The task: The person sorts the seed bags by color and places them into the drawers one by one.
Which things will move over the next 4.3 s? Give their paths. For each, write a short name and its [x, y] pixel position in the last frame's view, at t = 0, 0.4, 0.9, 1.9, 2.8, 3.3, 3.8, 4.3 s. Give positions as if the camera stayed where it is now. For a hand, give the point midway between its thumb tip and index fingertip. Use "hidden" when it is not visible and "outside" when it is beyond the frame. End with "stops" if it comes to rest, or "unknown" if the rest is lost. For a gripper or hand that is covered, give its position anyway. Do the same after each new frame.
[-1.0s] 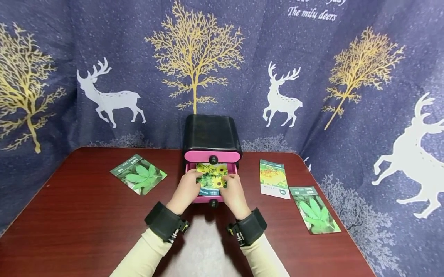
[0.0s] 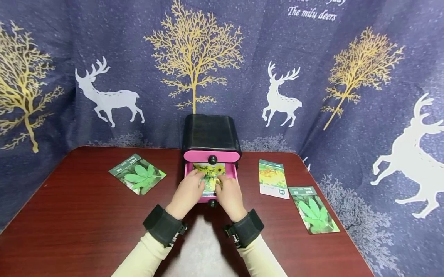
orange marigold seed bag: [273, 178] [273, 178] [273, 178] [272, 176] [267, 180] [261, 186] [264, 195] [268, 204]
left hand: [203, 179] [204, 196] [210, 206] [213, 208] [215, 206] stops
right hand: [216, 181] [237, 176] [256, 179] [273, 175] [269, 174] [270, 181] [273, 188] [274, 193]

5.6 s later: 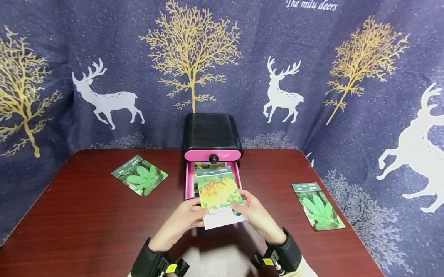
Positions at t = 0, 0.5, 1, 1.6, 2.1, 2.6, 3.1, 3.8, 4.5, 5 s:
orange marigold seed bag: [220, 195] [218, 193] [215, 182] [212, 173] [210, 175] stops
left hand: [209, 209] [202, 200] [201, 191] [201, 185] [204, 182] [204, 181] [180, 155] [190, 148] [189, 147] unknown
right hand: [231, 198] [227, 197] [227, 187] [225, 181] [223, 186] [222, 187] [229, 205] [213, 205] [211, 204] [210, 196]

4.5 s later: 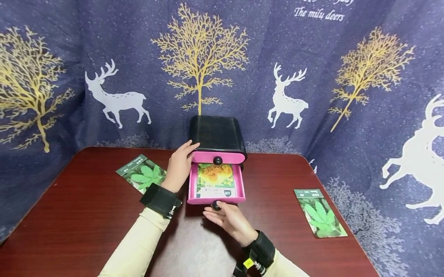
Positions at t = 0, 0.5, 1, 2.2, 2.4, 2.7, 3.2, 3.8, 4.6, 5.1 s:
pink drawer with black knob: [216, 188] [216, 182] [216, 178] [216, 168] stops
pink drawer with black knob: hidden hidden hidden [214, 178] [214, 178] [214, 178] [214, 179] [213, 181] [214, 187] [214, 189]
right hand: [215, 206] [214, 197] [214, 186] [212, 170] [212, 170] [212, 176] [214, 182] [212, 184] [213, 199] [215, 203]

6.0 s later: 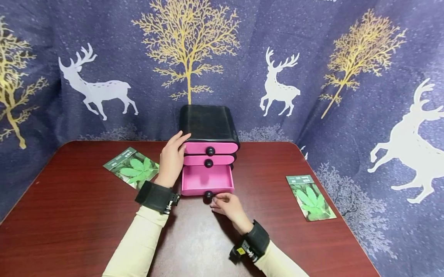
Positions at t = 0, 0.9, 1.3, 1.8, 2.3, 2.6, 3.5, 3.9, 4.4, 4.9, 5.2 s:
green leaf seed bag: [310, 198] [309, 197] [304, 199] [282, 198] [272, 196] [263, 201] [225, 220] [216, 204] [218, 209] [210, 216] [205, 203]
left hand: [186, 139] [186, 139] [186, 139] [186, 139] [187, 140] [183, 138] [207, 203] [194, 197] [190, 193] [195, 205] [188, 197]
right hand: [214, 199] [310, 195] [308, 198] [293, 200] [281, 195] [270, 199] [232, 211] [237, 203] [235, 203] [227, 203] [228, 197]

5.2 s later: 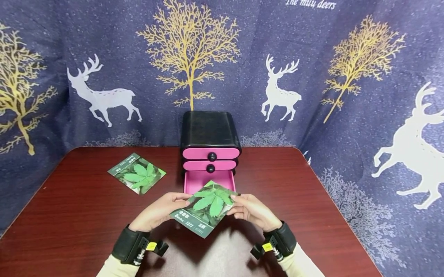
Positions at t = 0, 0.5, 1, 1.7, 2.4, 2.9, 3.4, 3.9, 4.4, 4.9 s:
green leaf seed bag: [206, 207] [207, 197] [206, 186] [209, 177] stops
left hand: [190, 201] [191, 192] [190, 182] [194, 181] [195, 184] [198, 185] [184, 175] [138, 170] [126, 174] [130, 175]
right hand: [230, 202] [222, 196] [215, 191] [220, 182] [217, 185] [216, 186] [219, 189] [214, 206] [207, 206] [207, 205]

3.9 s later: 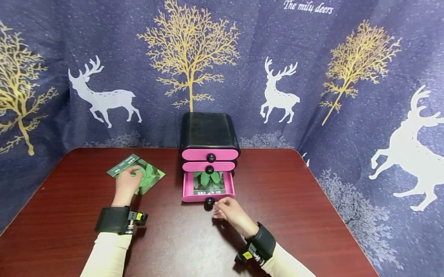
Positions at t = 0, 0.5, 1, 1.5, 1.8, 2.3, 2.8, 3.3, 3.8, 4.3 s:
green leaf seed bag: [137, 173] [138, 173] [138, 173] [141, 172] [149, 171] [143, 174] [148, 184] [155, 204] [181, 230] [198, 212]
left hand: [137, 170] [126, 175] [130, 176] [136, 174] [137, 176] [130, 182] [132, 189] [137, 205] [167, 219] [167, 200]
right hand: [213, 207] [206, 206] [205, 206] [205, 206] [206, 206] [205, 206] [205, 206] [209, 209] [208, 202] [216, 198]

